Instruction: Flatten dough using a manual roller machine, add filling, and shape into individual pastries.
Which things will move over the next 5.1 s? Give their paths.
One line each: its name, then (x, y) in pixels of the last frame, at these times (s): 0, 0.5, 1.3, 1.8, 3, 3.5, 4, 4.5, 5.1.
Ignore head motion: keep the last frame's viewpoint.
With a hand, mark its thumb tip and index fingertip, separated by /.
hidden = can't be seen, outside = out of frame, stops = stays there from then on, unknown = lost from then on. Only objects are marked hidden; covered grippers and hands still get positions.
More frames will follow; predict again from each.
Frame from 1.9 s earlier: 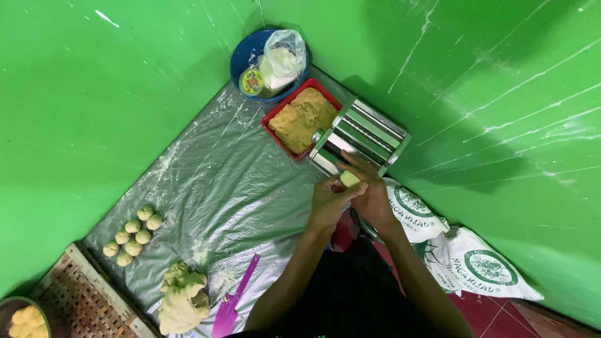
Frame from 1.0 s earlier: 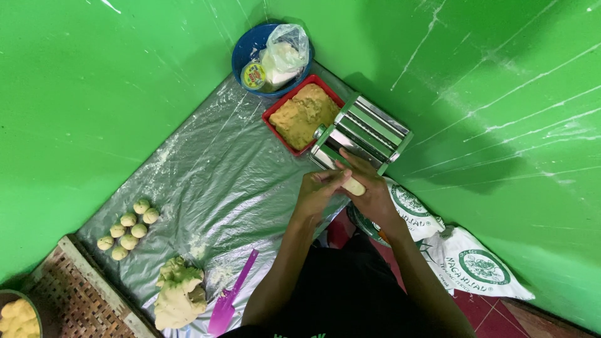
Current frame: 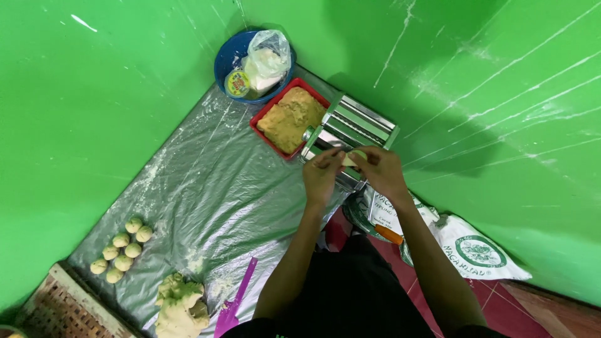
small piece of pale dough: (352, 158) (346, 152) (334, 153) (336, 147) (334, 151) (337, 147) (335, 149) (335, 153) (339, 154)
roller crank with orange grip: (389, 234) (389, 234) (377, 230) (383, 236) (423, 173) (385, 197) (375, 231) (409, 218) (423, 175)
left hand: (343, 155)/(340, 151) (345, 173)/(342, 137) (350, 160)/(333, 149) (354, 156)/(343, 146) (349, 156)/(336, 137) (349, 155)/(342, 145) (346, 156)/(338, 147) stops
right hand: (351, 157)/(353, 154) (337, 155)/(341, 147) (368, 221)/(371, 210) (366, 235)/(374, 236) (405, 172)/(415, 178) (376, 194)/(380, 204) (365, 229)/(376, 244) (391, 220)/(410, 231) (410, 174)/(421, 183)

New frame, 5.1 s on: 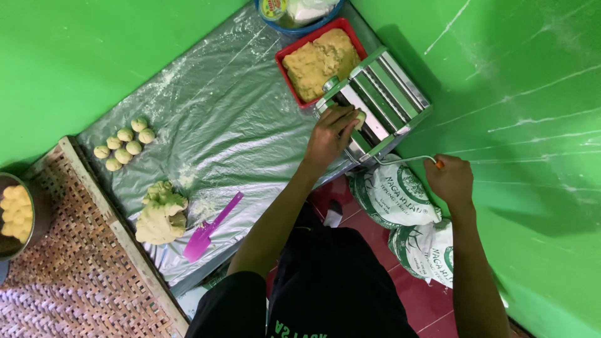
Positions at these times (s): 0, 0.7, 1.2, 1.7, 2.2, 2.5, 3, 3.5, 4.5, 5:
small piece of pale dough: (359, 118) (355, 117) (355, 117) (356, 116) (350, 115) (351, 117) (352, 119) (351, 122) (333, 138) (333, 137)
roller crank with orange grip: (440, 164) (400, 173) (391, 178) (381, 186) (372, 209) (400, 199) (442, 165) (404, 170) (415, 196) (438, 159)
left hand: (360, 121)/(359, 111) (317, 129)/(313, 113) (343, 137)/(340, 125) (338, 128)/(338, 126) (332, 127)/(336, 128) (332, 128)/(336, 131) (336, 129)/(336, 135) (340, 130)/(334, 139) (340, 131)/(326, 141) (342, 131)/(325, 141)
right hand: (428, 162)/(437, 174) (398, 169)/(398, 186) (384, 178)/(387, 189) (375, 187)/(378, 200) (358, 208)/(372, 222) (383, 201)/(400, 216) (426, 164)/(439, 180) (398, 167)/(400, 179) (400, 196)/(412, 210) (428, 158)/(431, 168)

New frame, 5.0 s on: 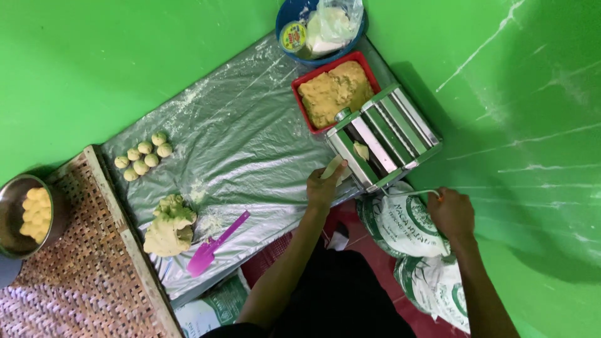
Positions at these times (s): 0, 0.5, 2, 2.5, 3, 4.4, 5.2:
small piece of pale dough: (336, 167) (333, 168) (325, 179) (322, 181) (319, 186) (318, 206) (327, 200)
roller crank with orange grip: (441, 197) (381, 216) (428, 199) (380, 227) (398, 247) (394, 237) (394, 237)
left hand: (346, 162)/(330, 170) (344, 163)/(329, 172) (315, 187)/(312, 183) (306, 191)/(304, 185) (305, 194)/(303, 189) (307, 202)/(308, 198) (308, 209)/(315, 197)
right hand: (431, 196)/(434, 205) (375, 215)/(379, 226) (422, 195)/(424, 205) (373, 227)/(379, 241) (384, 245)/(388, 257) (345, 201)/(317, 215) (330, 193)/(319, 175)

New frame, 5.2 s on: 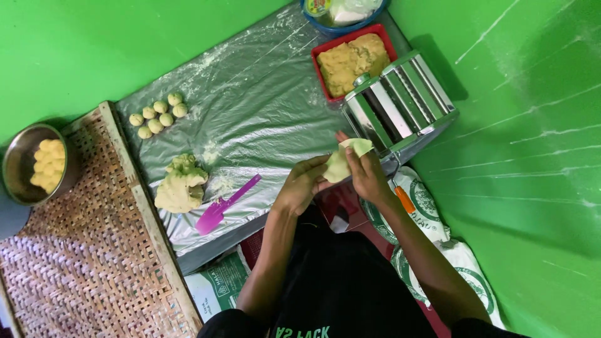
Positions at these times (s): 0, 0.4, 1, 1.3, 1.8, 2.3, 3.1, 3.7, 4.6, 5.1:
small piece of pale dough: (344, 159) (336, 175) (342, 179) (346, 168) (352, 155) (366, 178) (355, 169) (355, 171) (367, 178) (366, 172)
left hand: (325, 165)/(332, 157) (336, 163)/(339, 161) (337, 172)/(339, 167) (320, 177)/(316, 156) (340, 166)/(351, 158) (352, 184)/(356, 169) (335, 156)/(351, 159) (358, 182)/(363, 171) (374, 194)/(374, 190) (365, 170)/(362, 168)
right hand: (348, 149)/(338, 133) (328, 188)/(333, 148) (376, 166)/(357, 170) (378, 168)/(380, 162) (349, 176)/(351, 152) (380, 160)/(373, 155) (361, 170)/(360, 163) (359, 176)/(369, 160) (366, 168)/(356, 164) (363, 172)/(362, 169)

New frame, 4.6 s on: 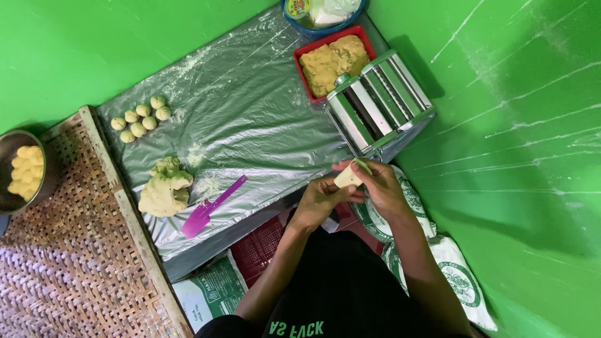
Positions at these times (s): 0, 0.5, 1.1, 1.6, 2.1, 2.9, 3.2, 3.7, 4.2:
small piece of pale dough: (349, 175) (348, 168) (364, 100) (357, 103) (360, 103) (361, 105) stops
roller crank with orange grip: (389, 193) (389, 193) (389, 193) (389, 193) (389, 193) (375, 198) (371, 198) (377, 203) (426, 185)
left hand: (357, 190)/(358, 186) (348, 167)/(345, 165) (343, 108)/(347, 90) (352, 121)/(358, 95) (357, 119)/(360, 88) (358, 109)/(365, 106) (359, 108)/(367, 105) stops
right hand: (348, 165)/(339, 162) (345, 169)/(345, 166) (360, 103)/(368, 98) (352, 106)/(359, 98) (354, 110)/(363, 109) (369, 190)/(384, 183) (361, 195)/(370, 204) (366, 194)/(377, 214) (410, 178)/(423, 191)

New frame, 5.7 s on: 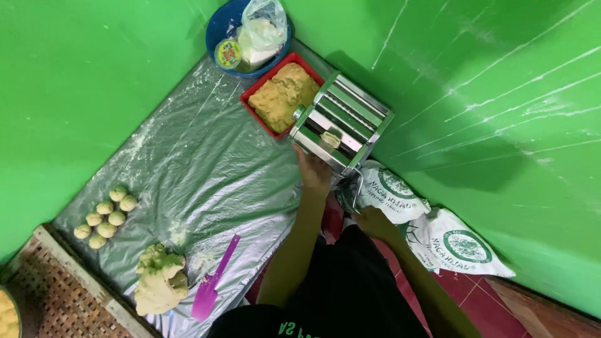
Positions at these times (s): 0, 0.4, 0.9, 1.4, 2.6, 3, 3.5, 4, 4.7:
small piece of pale dough: (330, 140) (334, 139) (336, 140) (331, 139) (313, 161) (318, 162) (315, 162) stops
roller crank with orange grip: (361, 213) (385, 214) (423, 167) (397, 166) (400, 202) (424, 162) (392, 173) (368, 203) (394, 209)
left hand: (291, 140)/(314, 153) (319, 155)/(319, 152) (321, 153)/(318, 154) (319, 152)/(312, 161) (322, 156)/(315, 163) (324, 159)/(321, 163) (324, 155)/(315, 165) (325, 154)/(313, 166) (320, 155)/(314, 165)
right hand: (353, 212)/(363, 223) (369, 220)/(389, 229) (408, 170)/(428, 181) (391, 165)/(397, 174) (383, 204)/(400, 217) (416, 167)/(426, 176) (386, 175)/(389, 181) (356, 206)/(369, 210) (380, 210)/(388, 225)

